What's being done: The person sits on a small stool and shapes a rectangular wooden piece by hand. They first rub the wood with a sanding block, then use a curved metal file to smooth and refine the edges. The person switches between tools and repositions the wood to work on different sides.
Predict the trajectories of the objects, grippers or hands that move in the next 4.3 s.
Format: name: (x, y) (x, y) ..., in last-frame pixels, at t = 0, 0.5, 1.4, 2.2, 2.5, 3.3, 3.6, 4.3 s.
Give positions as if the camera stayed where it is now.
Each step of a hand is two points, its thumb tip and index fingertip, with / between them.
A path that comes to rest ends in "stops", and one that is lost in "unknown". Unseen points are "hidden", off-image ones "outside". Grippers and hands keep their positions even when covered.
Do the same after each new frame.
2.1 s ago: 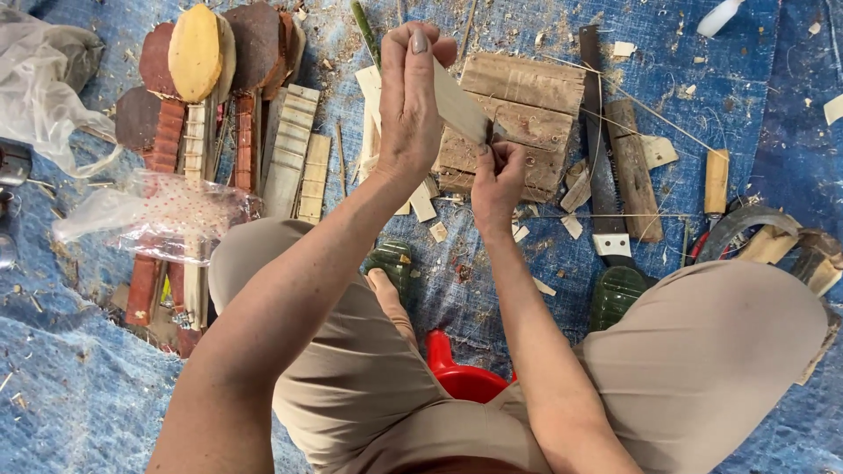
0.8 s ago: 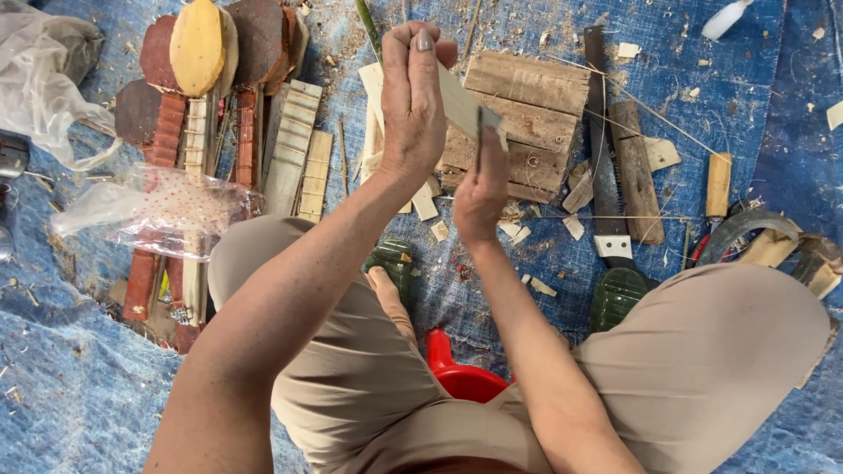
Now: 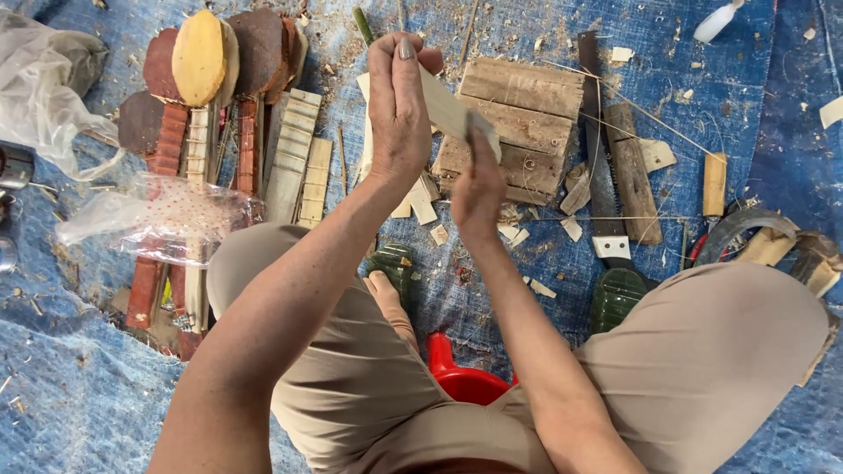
pale flat wooden strip: (448, 107) (449, 109) (493, 104) (477, 89) (525, 109) (422, 81) (427, 87) (421, 92)
small maroon sanding pad: (470, 125) (489, 150) (374, 218) stops
curved blade with ribbed wooden handle: (717, 240) (717, 240) (717, 240) (646, 317) (626, 305) (532, 252) (489, 248) (476, 255)
left hand: (404, 53)/(420, 46) (408, 49)/(424, 49) (463, 38)/(472, 27) (447, 14)/(463, 6) (519, 43)/(540, 51) outside/(389, 12) outside/(385, 22) (333, 12)/(362, 40)
right hand: (473, 156)/(471, 118) (486, 170)/(484, 149) (593, 262)/(597, 220) (635, 332)/(651, 344) (585, 278)/(587, 272) (513, 281)/(518, 268) (476, 273)/(479, 253) (460, 280)/(470, 271)

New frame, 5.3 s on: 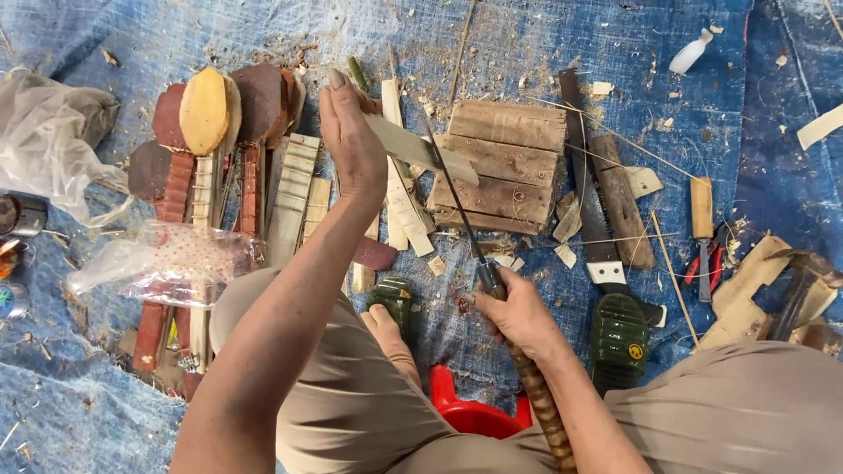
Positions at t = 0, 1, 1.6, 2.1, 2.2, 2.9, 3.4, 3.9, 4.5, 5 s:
pale flat wooden strip: (408, 145) (405, 146) (403, 148) (398, 155) (397, 152) (395, 155) (388, 158) (384, 155) stops
curved blade with ribbed wooden handle: (489, 274) (490, 273) (473, 285) stops
left hand: (332, 81)/(366, 105) (334, 84)/(363, 105) (330, 84)/(356, 97) (317, 93)/(348, 112) (315, 92)/(347, 112) (326, 84)/(359, 103) (313, 99)/(345, 116) stops
right hand: (470, 298)/(479, 293) (472, 298)/(481, 292) (458, 313)/(464, 305) stops

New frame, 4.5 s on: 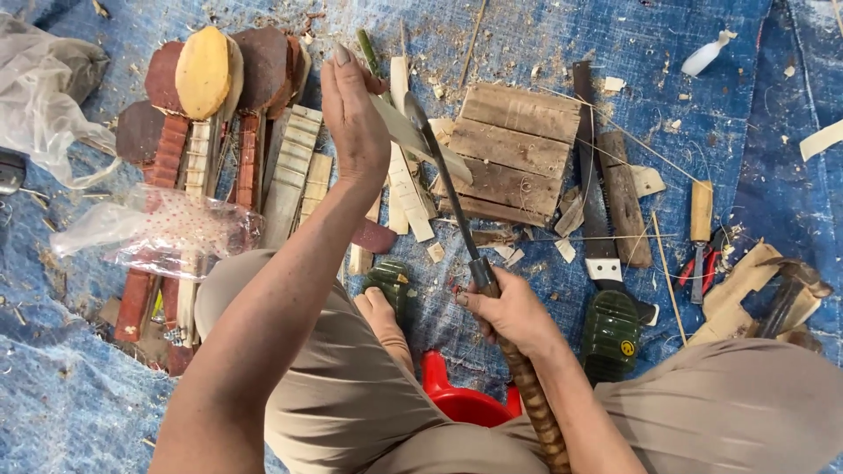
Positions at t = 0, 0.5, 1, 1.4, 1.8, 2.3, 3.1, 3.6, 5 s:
left hand: (338, 59)/(369, 80) (333, 60)/(365, 79) (338, 61)/(366, 77) (351, 62)/(379, 81) (346, 64)/(375, 84) (343, 61)/(370, 81) (352, 67)/(376, 82) (349, 64)/(373, 81) (359, 63)/(384, 80)
right hand: (457, 300)/(469, 296) (459, 300)/(471, 295) (459, 299)/(474, 295) (464, 306)/(475, 302) (458, 305)/(475, 304) (463, 297)/(475, 298) (464, 307)/(474, 309) (467, 305)/(477, 308) (473, 293)/(483, 291)

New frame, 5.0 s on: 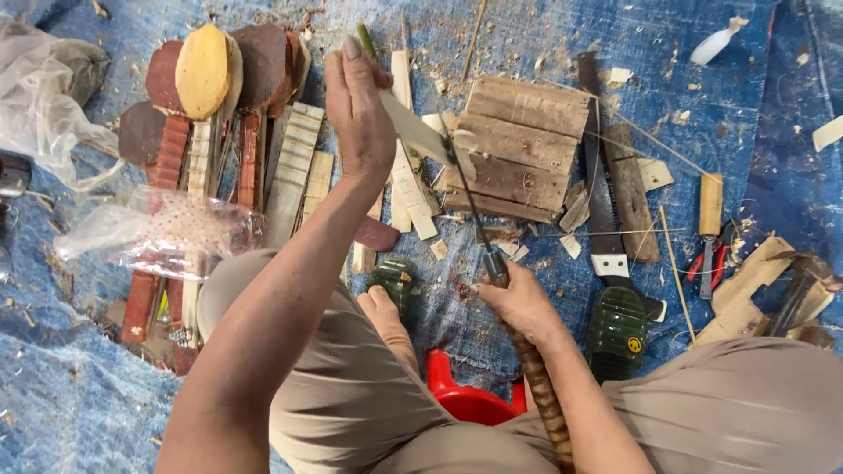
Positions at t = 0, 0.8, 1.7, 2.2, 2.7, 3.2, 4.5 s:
pale flat wooden strip: (411, 126) (403, 126) (412, 127) (412, 95) (405, 71) (410, 73) (415, 83)
curved blade with ribbed wooden handle: (494, 263) (495, 263) (488, 273) (496, 233) (496, 219) (499, 217) (486, 228)
left hand: (351, 56)/(378, 73) (339, 53)/(366, 72) (348, 59)/(373, 73) (345, 18)/(384, 41) outside/(374, 20) outside/(375, 18) (342, 1)/(369, 28)
right hand: (477, 289)/(486, 286) (477, 289)/(483, 282) (468, 300)/(476, 297) (475, 256)/(489, 257) (477, 251)/(490, 243) (481, 251)/(485, 242) (472, 265)/(488, 262)

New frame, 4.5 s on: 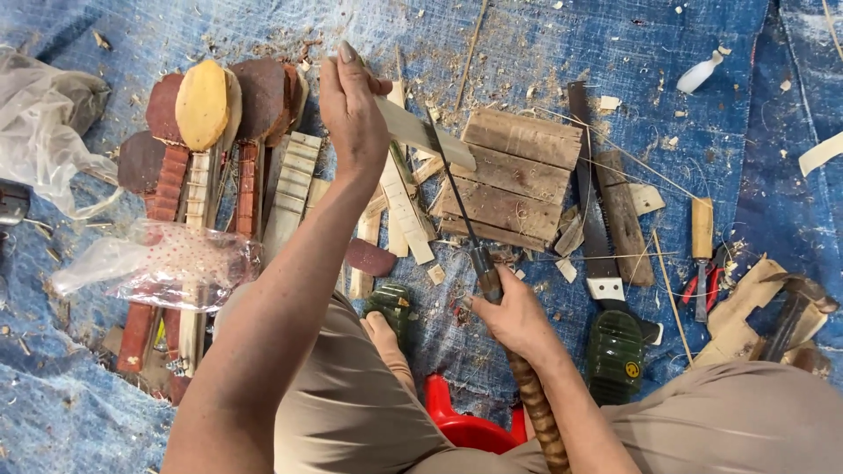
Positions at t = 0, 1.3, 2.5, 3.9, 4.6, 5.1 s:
curved blade with ribbed wooden handle: (482, 262) (489, 255) (474, 267) (470, 274) (483, 268) (482, 275)
left hand: (342, 56)/(368, 77) (345, 64)/(366, 81) (346, 73)/(366, 90) (350, 79)/(367, 98) (355, 79)/(372, 95) (362, 75)/(377, 94)
right hand: (468, 298)/(484, 295) (473, 291)/(489, 287) (457, 310)/(480, 306) (452, 318)/(476, 315) (473, 312)/(480, 304) (463, 318)/(478, 317)

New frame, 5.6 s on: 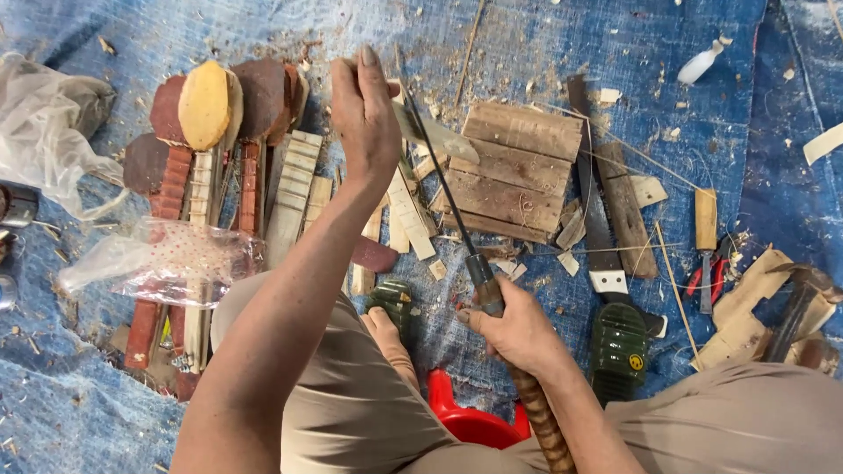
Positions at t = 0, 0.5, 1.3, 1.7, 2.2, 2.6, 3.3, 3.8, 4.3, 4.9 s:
curved blade with ribbed wooden handle: (479, 270) (486, 264) (484, 270) (489, 262) (491, 260) (493, 261) (494, 256) (495, 260) (479, 272) (482, 274)
right hand: (458, 313)/(482, 307) (466, 305)/(479, 305) (465, 311)/(478, 310) (465, 304)/(480, 301) (474, 302)/(480, 294) (479, 303)/(484, 297) (471, 297)/(483, 292) (477, 298)/(485, 296) (459, 317)/(476, 308) (462, 319)/(477, 310)

